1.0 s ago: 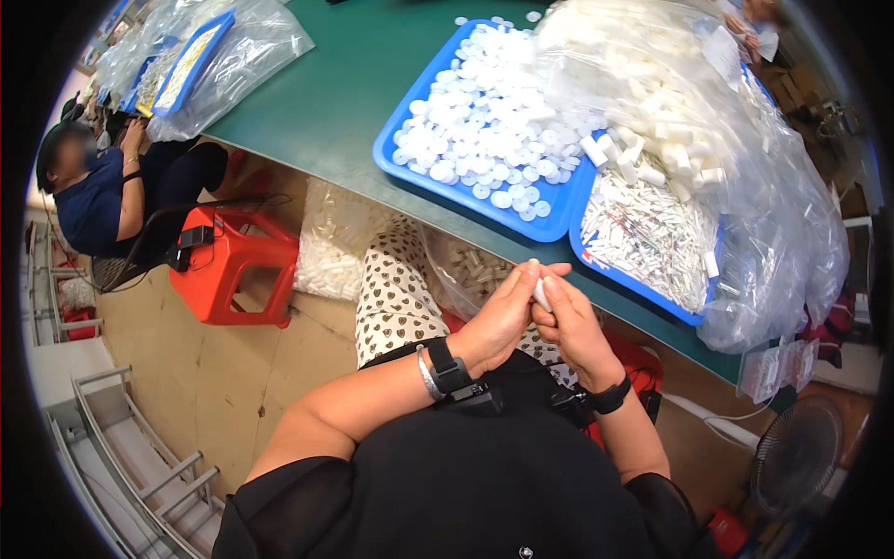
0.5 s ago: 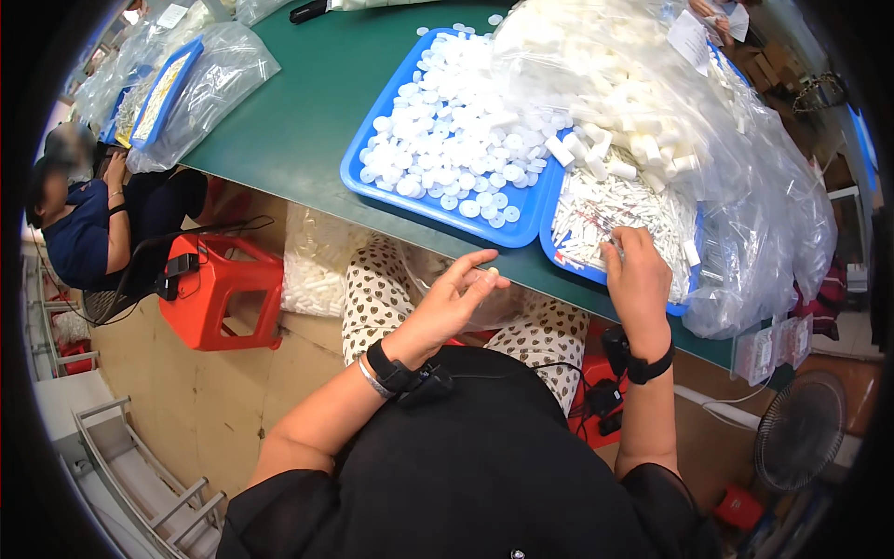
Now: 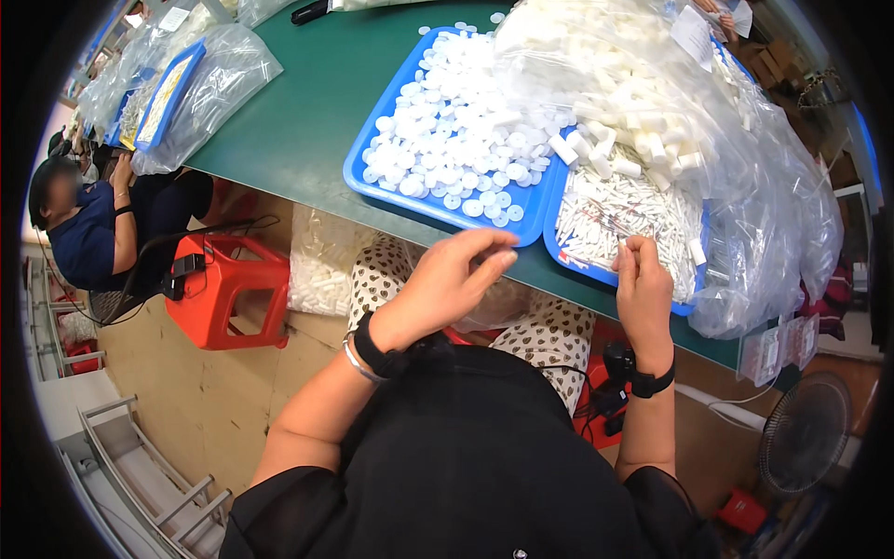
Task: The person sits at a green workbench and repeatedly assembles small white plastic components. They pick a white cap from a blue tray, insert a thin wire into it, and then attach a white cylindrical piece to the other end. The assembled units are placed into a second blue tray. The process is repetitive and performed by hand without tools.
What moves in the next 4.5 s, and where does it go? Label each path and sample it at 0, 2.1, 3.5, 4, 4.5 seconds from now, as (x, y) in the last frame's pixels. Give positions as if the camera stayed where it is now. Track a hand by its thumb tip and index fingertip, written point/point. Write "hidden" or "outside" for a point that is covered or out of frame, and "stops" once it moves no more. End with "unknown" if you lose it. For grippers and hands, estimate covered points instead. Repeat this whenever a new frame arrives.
thin wire with white sleeves: (620, 235) (559, 272) (557, 269) (553, 247) (558, 249)
left hand: (510, 259)/(511, 241) (534, 246)/(548, 249) (523, 237)/(542, 237) (513, 222)/(530, 221) (518, 221)/(532, 222)
right hand: (622, 250)/(624, 248) (576, 288)/(582, 288) (615, 249)/(618, 255) (605, 253)/(609, 251) (587, 269)/(593, 262)

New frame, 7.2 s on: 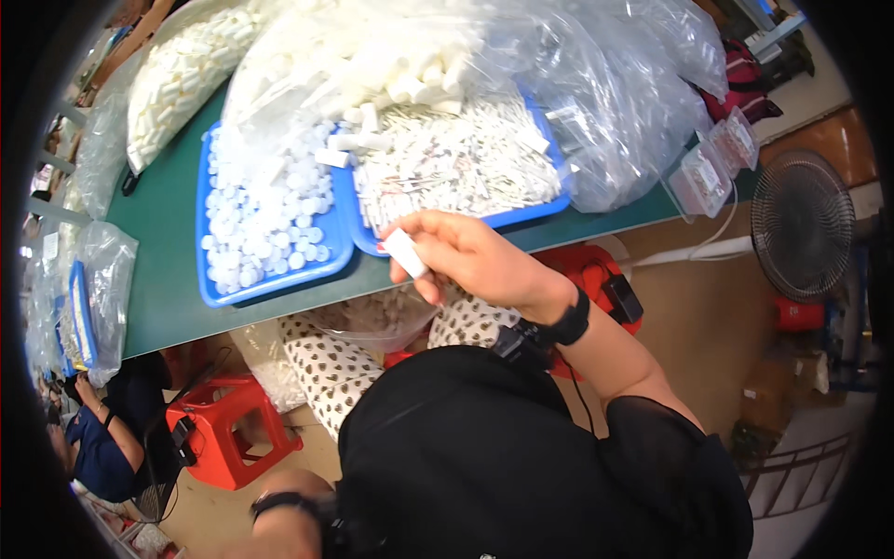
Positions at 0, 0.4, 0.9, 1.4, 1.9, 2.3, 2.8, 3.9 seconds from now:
white plastic cylinder: (405, 253) (394, 283) (396, 287) (407, 288) (383, 265) (385, 279) (387, 284) (377, 297)
right hand: (413, 247)/(384, 243) (400, 287)/(401, 272) (402, 278)/(400, 271) (550, 127)/(560, 118) (441, 249)/(432, 229) (415, 282)/(409, 263) (389, 296)/(377, 276) (373, 306)/(368, 288)

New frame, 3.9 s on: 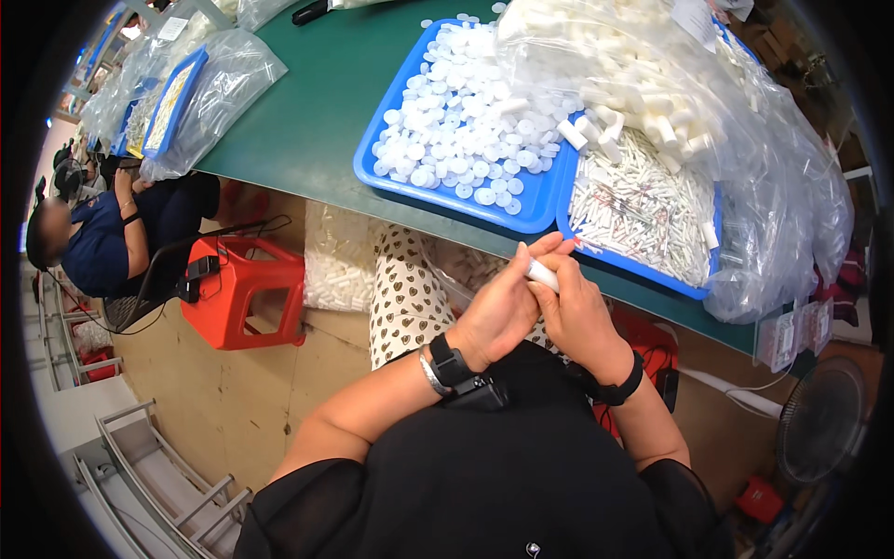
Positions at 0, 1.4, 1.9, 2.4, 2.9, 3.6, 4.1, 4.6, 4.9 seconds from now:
round white cap: hidden hidden hidden hidden hidden (592, 214) (576, 226) (578, 233) (586, 243)
thin wire with white sleeves: hidden hidden hidden hidden (640, 219) (624, 243) (607, 250) (604, 247) (598, 252)
left hand: (516, 240)/(558, 235) (510, 248)/(554, 259) (484, 274)/(503, 287) (551, 203)/(552, 192) (576, 180)/(577, 173) (591, 208)/(602, 204) (565, 216)/(585, 216) (569, 221)/(586, 221) (579, 232)/(591, 227)
right hand: (535, 281)/(541, 263) (540, 268)/(523, 300) (510, 302)/(519, 288) (633, 222)/(634, 222) (640, 229)/(647, 222) (631, 253)/(640, 251) (618, 261)/(626, 257) (621, 261)/(631, 258) (613, 265)/(620, 261)

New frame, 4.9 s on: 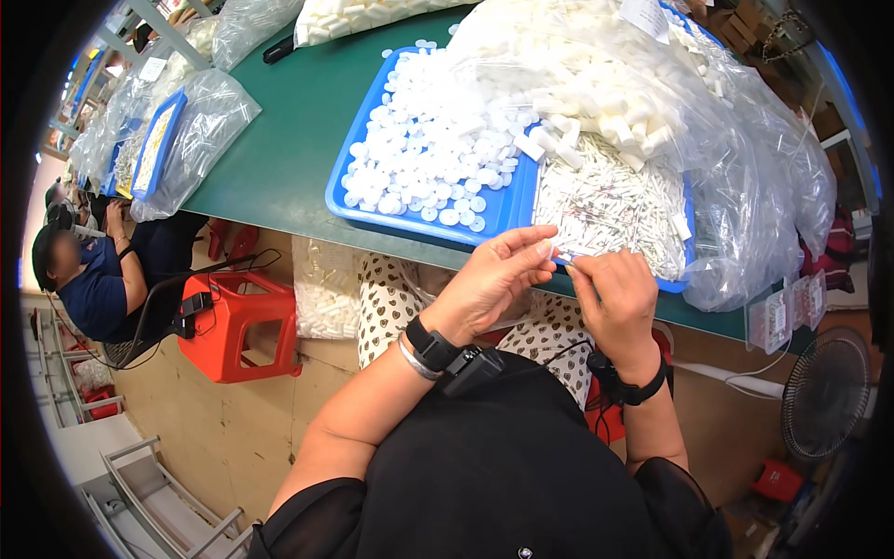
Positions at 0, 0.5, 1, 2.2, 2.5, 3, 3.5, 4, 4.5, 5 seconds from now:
round white cap: (550, 252) (545, 250) (530, 239) (523, 225) (517, 224) (528, 233) (535, 242) (540, 257) (553, 253) (536, 263)
thin wire with white sleeves: (563, 259) (553, 256) (550, 249) (538, 235) (542, 238) (552, 246) (555, 258) (554, 277) (564, 279) (548, 285)
white plastic cylinder: hidden hidden hidden hidden hidden hidden hidden (629, 161) (575, 259) (557, 279)
left hand: (541, 242)/(555, 235) (534, 251)/(552, 247) (514, 233)/(534, 235) (506, 219)/(520, 212) (505, 219)/(517, 213) (519, 232)/(531, 221) (528, 243)/(541, 229) (528, 246)/(547, 245) (543, 243)/(565, 242) (527, 256)/(546, 256)
right hand: (578, 270)/(584, 265) (557, 264)/(560, 265) (579, 236)/(572, 229) (589, 229)/(586, 220) (580, 254)/(584, 249) (573, 261)/(578, 255) (600, 212)/(594, 214) (630, 168)/(637, 157) (574, 268)/(572, 257) (553, 291)/(559, 281)

